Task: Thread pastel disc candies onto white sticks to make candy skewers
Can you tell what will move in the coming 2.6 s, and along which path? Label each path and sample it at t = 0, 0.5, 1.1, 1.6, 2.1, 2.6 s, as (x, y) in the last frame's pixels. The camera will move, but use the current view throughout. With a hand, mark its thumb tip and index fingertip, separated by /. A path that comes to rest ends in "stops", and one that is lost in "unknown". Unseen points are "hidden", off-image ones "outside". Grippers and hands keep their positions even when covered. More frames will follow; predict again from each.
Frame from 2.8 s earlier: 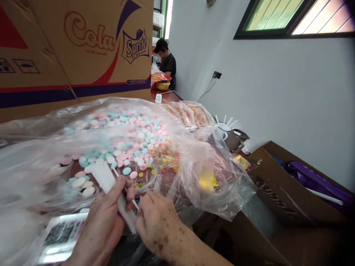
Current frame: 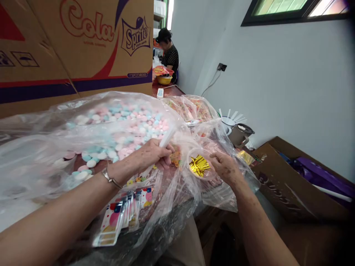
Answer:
bundle of white sticks: (165, 143) (194, 156) (190, 148) (181, 149) (177, 158) (134, 188)
large clear plastic candy bag: (111, 137) (117, 140) (117, 137) (124, 138) (122, 140) (105, 146)
clear tub of gold twist ties: (200, 164) (218, 167) (207, 175) (212, 170) (209, 172) (199, 177)
left hand: (173, 154)/(174, 153) (196, 171)/(200, 170) (200, 156)/(201, 155) (183, 166)/(185, 166) (184, 170)/(183, 172) (142, 160)/(140, 173)
right hand: (212, 160)/(209, 162) (229, 164)/(224, 164) (218, 168)/(215, 170) (219, 163)/(218, 168) unknown

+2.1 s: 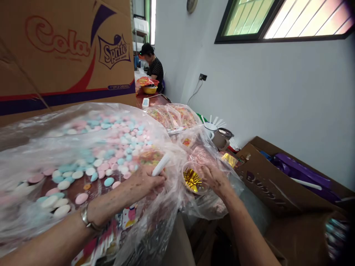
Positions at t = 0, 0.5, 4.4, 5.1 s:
bundle of white sticks: (159, 168) (108, 208) (18, 265) (10, 259)
large clear plastic candy bag: (97, 155) (75, 165) hidden (66, 164)
left hand: (167, 180)/(167, 182) (119, 176)/(116, 190) (34, 242)/(55, 258) (40, 238)/(54, 247)

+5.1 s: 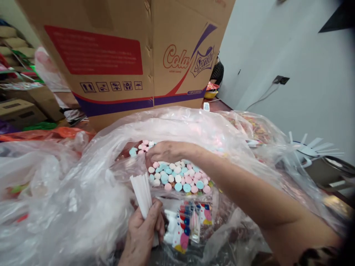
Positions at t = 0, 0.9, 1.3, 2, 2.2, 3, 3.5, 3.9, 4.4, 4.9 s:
bundle of white sticks: (145, 205) (154, 186) (160, 195) (219, 212) (202, 213) (192, 223) (188, 222) (193, 221) (189, 224) (187, 220)
large clear plastic candy bag: (169, 151) (183, 155) stops
stack of printed wrappers: (183, 223) (183, 223) (182, 231) (164, 223) stops
pair of pink disc candies: hidden hidden hidden hidden hidden (208, 191) (209, 196) (222, 196) (211, 199) (210, 198)
left hand: (163, 201)/(160, 211) (173, 185)/(169, 189) (177, 190)/(174, 195) unknown
right hand: (152, 157)/(149, 154) (214, 160)/(212, 169) (174, 227)/(176, 231) outside/(226, 224) (238, 224)/(221, 201) (214, 201)/(209, 204) (214, 200)/(206, 200) (223, 198)/(222, 199) (215, 200)/(209, 200) (215, 199)/(207, 201)

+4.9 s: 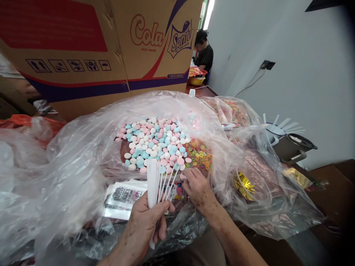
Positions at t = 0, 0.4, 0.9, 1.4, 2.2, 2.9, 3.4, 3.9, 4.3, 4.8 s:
bundle of white sticks: (155, 195) (155, 193) (159, 192) (166, 193) (167, 198) (166, 191) (166, 192) (172, 191) (171, 189) (155, 191)
pair of pink disc candies: (183, 177) (184, 176) (186, 173) (191, 174) (191, 182) (179, 192) (179, 193) (181, 194) (181, 192) (168, 191)
orange ring candy: hidden hidden hidden hidden hidden hidden (195, 173) (193, 177) (186, 184) (172, 184)
left hand: (171, 198)/(170, 206) (170, 195)/(168, 206) (173, 200)/(169, 206) (173, 203)/(171, 210) (175, 208)/(172, 220) (176, 200)/(174, 206) (175, 203)/(173, 210) (174, 204)/(178, 205) (176, 202)/(177, 205) (171, 197)/(166, 208)
right hand: (188, 177)/(181, 179) (186, 178)/(180, 171) (183, 178)/(180, 182) (192, 171)/(191, 170) (190, 181)/(185, 175) (200, 170)/(194, 169) (197, 174)/(196, 177) (194, 177)/(188, 173) (190, 185)/(182, 178) (192, 171)/(186, 163)

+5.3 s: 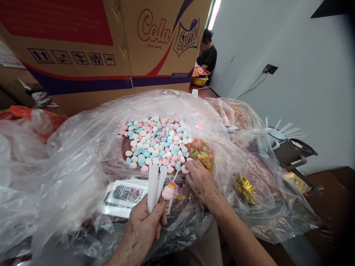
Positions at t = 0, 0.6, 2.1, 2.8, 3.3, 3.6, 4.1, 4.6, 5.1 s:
bundle of white sticks: (154, 192) (154, 193) (164, 193) (165, 196) (161, 190) (161, 190) (161, 191) (165, 192) (171, 190)
pair of pink disc candies: (167, 193) (167, 193) (172, 199) (173, 200) (171, 194) (170, 196) (171, 198) (173, 198) (177, 199)
orange ring candy: (171, 185) (172, 186) (176, 192) (177, 193) (174, 189) (174, 190) (175, 192) (177, 193) (181, 194)
white and pink disc candy pair: (185, 168) (184, 167) (189, 175) (182, 182) (178, 183) (178, 184) (178, 186) (181, 188) (185, 189)
left hand: (167, 198)/(164, 207) (168, 200)/(165, 207) (167, 205)/(168, 213) (169, 205)/(167, 220) (171, 197)/(167, 212) (170, 199)/(166, 212) (170, 201)/(167, 213) (172, 200)/(171, 208) (174, 200)/(172, 213)
right hand: (190, 172)/(184, 172) (186, 168)/(182, 170) (190, 173)/(192, 171) (186, 183)/(180, 175) (192, 179)/(186, 173) (196, 168)/(194, 170) (201, 170)/(198, 171) (196, 171)/(194, 174) (194, 177)/(192, 174)

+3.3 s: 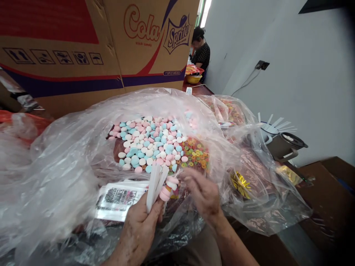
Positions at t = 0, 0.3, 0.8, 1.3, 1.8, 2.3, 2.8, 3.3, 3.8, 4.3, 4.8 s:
bundle of white sticks: (154, 191) (154, 191) (155, 192) (158, 193) (165, 190) (157, 193) (140, 194) (140, 195) (142, 195) stops
pair of pink disc candies: (165, 194) (164, 196) (165, 198) (167, 198) (171, 199) (165, 202) (153, 198) stops
orange ring candy: (168, 188) (168, 190) (168, 192) (171, 192) (175, 193) (167, 198) (157, 192) stops
white and pink disc candy pair: (172, 183) (172, 184) (172, 186) (174, 187) (179, 188) (171, 194) (161, 186) (160, 187) (161, 187) stops
yellow ring candy: hidden hidden hidden hidden (185, 176) (172, 186) (164, 179) (164, 180) (165, 180) stops
blue disc candy: hidden hidden hidden hidden hidden hidden hidden (178, 170) (183, 163) (178, 169) (185, 172)
left hand: (164, 197)/(160, 212) (163, 199)/(161, 213) (164, 201)/(162, 213) (165, 201)/(165, 208) (167, 200)/(167, 213) (163, 203)/(160, 217) (156, 199)/(150, 214) (155, 200)/(150, 215) (157, 201)/(151, 218) (157, 200)/(152, 217) (158, 200)/(154, 215)
right hand: (186, 178)/(179, 172) (191, 166)/(189, 168) (196, 168)/(193, 169) (191, 169)/(189, 172) (187, 175)/(186, 173) (180, 187)/(169, 180) (185, 161)/(182, 162) (180, 169)/(178, 173) (186, 164)/(184, 164) (183, 173)/(178, 174) (186, 171)/(184, 174)

